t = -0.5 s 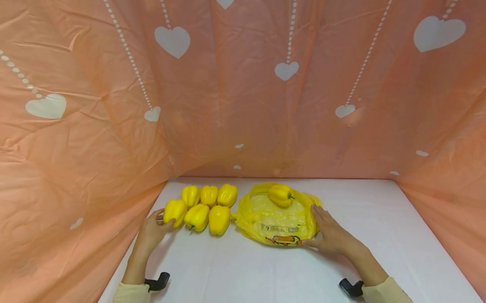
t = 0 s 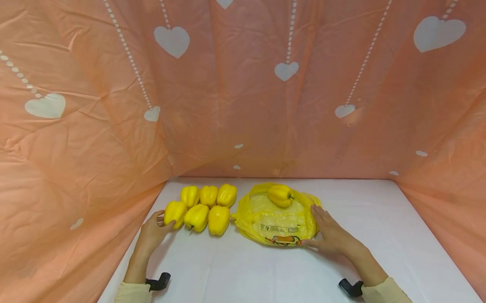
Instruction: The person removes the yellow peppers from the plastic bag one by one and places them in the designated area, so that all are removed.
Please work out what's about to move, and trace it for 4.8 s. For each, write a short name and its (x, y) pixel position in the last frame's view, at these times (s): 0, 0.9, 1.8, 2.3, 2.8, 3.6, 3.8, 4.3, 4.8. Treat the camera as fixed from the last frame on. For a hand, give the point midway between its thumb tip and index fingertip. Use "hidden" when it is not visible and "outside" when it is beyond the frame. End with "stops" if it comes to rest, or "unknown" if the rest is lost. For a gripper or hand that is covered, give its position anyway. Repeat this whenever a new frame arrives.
left hand: (166, 217) (168, 219) (180, 209) (202, 209) (226, 208) (253, 206) (258, 204) (266, 199) (271, 194)

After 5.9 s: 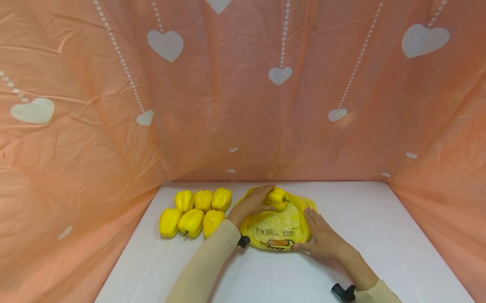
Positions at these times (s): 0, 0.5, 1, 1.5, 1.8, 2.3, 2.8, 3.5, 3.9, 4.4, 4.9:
yellow bell pepper: (276, 199) (275, 200) (274, 201) (274, 202) (273, 202) (271, 204) (266, 206) (252, 205) (241, 209) (224, 215) (210, 220)
left hand: (273, 196) (271, 196) (271, 198) (271, 200) (269, 200) (266, 203) (260, 205) (246, 206) (234, 209) (217, 216) (202, 220)

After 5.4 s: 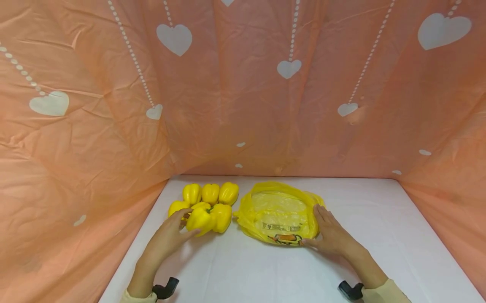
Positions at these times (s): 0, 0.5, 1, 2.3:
yellow bell pepper: (200, 221) (191, 226) (179, 235) (167, 240)
left hand: (193, 220) (183, 225) (172, 235) (159, 241)

